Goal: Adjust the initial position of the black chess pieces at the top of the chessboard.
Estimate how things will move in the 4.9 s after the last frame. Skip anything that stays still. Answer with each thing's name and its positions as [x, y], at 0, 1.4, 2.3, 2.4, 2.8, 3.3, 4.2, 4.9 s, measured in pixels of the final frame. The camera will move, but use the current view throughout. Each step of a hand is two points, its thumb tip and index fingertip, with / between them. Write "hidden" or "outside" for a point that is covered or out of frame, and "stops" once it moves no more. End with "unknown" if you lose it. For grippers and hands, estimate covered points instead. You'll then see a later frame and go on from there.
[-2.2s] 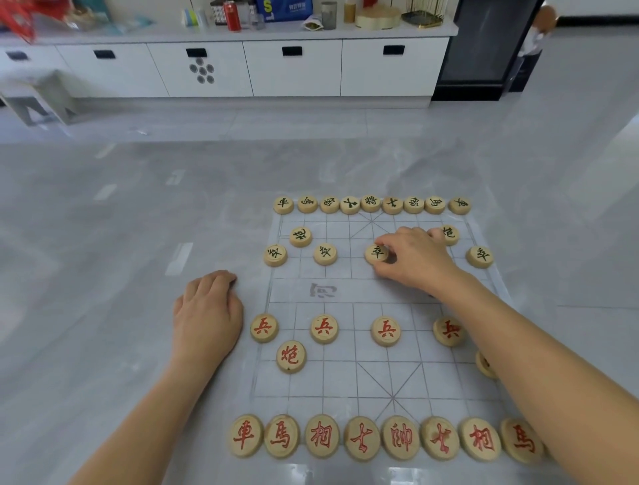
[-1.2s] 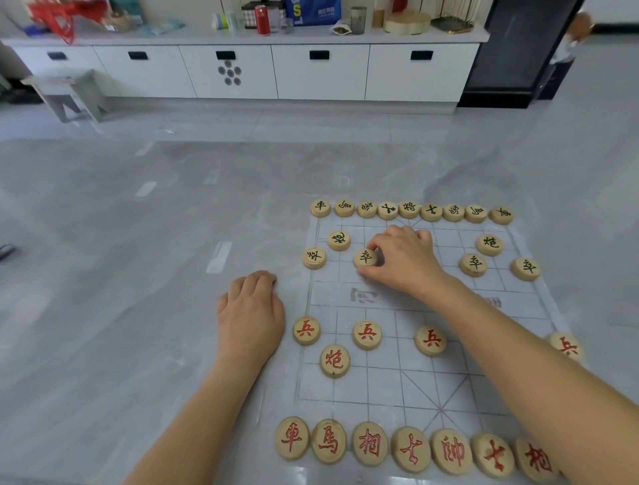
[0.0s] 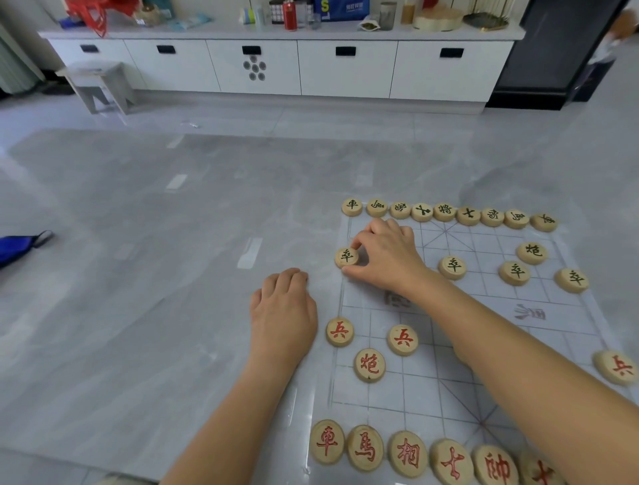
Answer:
left hand: [302, 295]/[302, 280] [300, 294]/[302, 280] [301, 294]/[302, 278] [301, 294]/[302, 279] [302, 293]/[301, 279] [301, 292]/[301, 278] [301, 292]/[301, 278] [296, 262]/[294, 259]
right hand: [342, 265]/[351, 245] [371, 250]/[376, 232] [417, 218]/[417, 219] [415, 238]/[418, 234] [398, 267]/[406, 243] [406, 253]/[418, 233] [450, 273]/[457, 243] [574, 274]/[575, 251]

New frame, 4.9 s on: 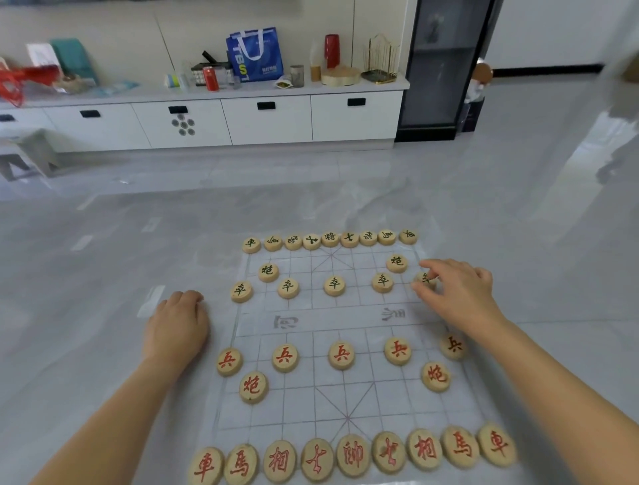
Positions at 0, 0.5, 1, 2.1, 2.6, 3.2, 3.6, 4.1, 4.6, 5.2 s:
left hand: [195, 303]/[197, 301] [211, 298]/[208, 285] stops
right hand: [415, 276]/[417, 257] [380, 286]/[383, 261] [408, 248]/[410, 240] [407, 242]/[404, 228] [409, 240]/[410, 222] [390, 244]/[400, 221] [386, 246]/[390, 224] [386, 244]/[387, 230] [362, 243]/[371, 232] [343, 246]/[349, 230]

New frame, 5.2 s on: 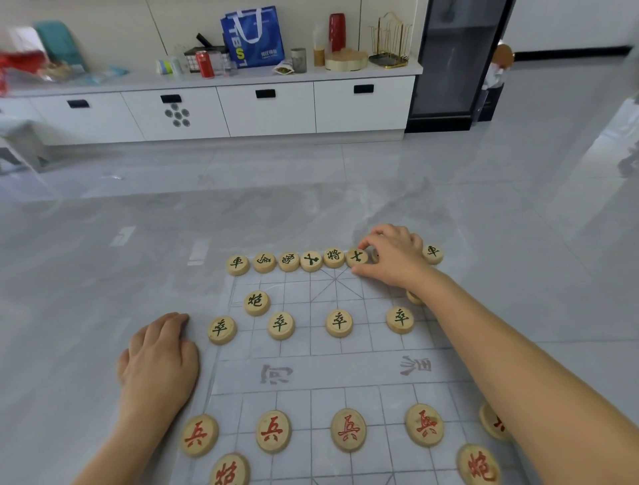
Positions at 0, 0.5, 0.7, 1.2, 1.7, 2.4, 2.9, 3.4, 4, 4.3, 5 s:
right hand: [350, 266]/[358, 245] [333, 268]/[338, 236] [331, 265]/[335, 246] [304, 271]/[319, 246] [305, 268]/[311, 250] [311, 267]/[310, 249] [284, 264]/[290, 250] [260, 269]/[265, 252] [263, 274]/[268, 255] [264, 274]/[266, 256] [235, 272]/[244, 255]

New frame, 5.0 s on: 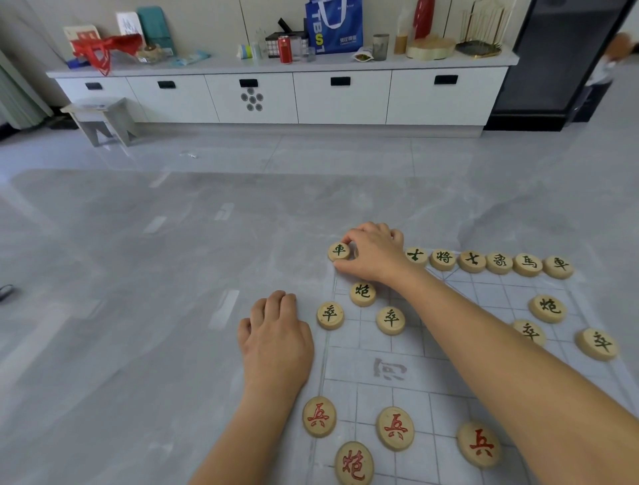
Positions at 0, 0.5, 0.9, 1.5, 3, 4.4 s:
left hand: [294, 324]/[292, 306] [294, 325]/[292, 305] [294, 324]/[292, 305] [299, 304]/[296, 292] [385, 280]/[372, 255] [451, 269]/[431, 243]
right hand: [335, 260]/[342, 244] [336, 257]/[343, 245] [335, 257]/[342, 244] [379, 316]/[391, 288] [578, 341]/[568, 310] [633, 415]/[628, 394]

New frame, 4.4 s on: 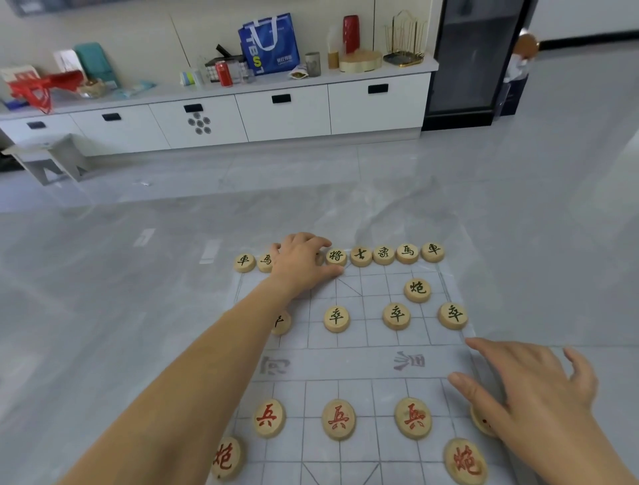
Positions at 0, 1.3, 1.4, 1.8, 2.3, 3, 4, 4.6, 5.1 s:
red soldier (兵) chess piece: [413, 417] [413, 417] [413, 417] [413, 417] [412, 416] [412, 413] [387, 456] stops
left hand: [344, 265]/[330, 243] [369, 261]/[358, 245] [369, 262]/[357, 243] [375, 397]/[366, 358] [355, 438]/[340, 383] [349, 441]/[325, 370] outside outside outside
right hand: [457, 370]/[471, 354] [443, 373]/[446, 353] [442, 373]/[447, 352] [405, 443]/[399, 377] [397, 438]/[393, 378] [396, 431]/[398, 378] outside outside outside

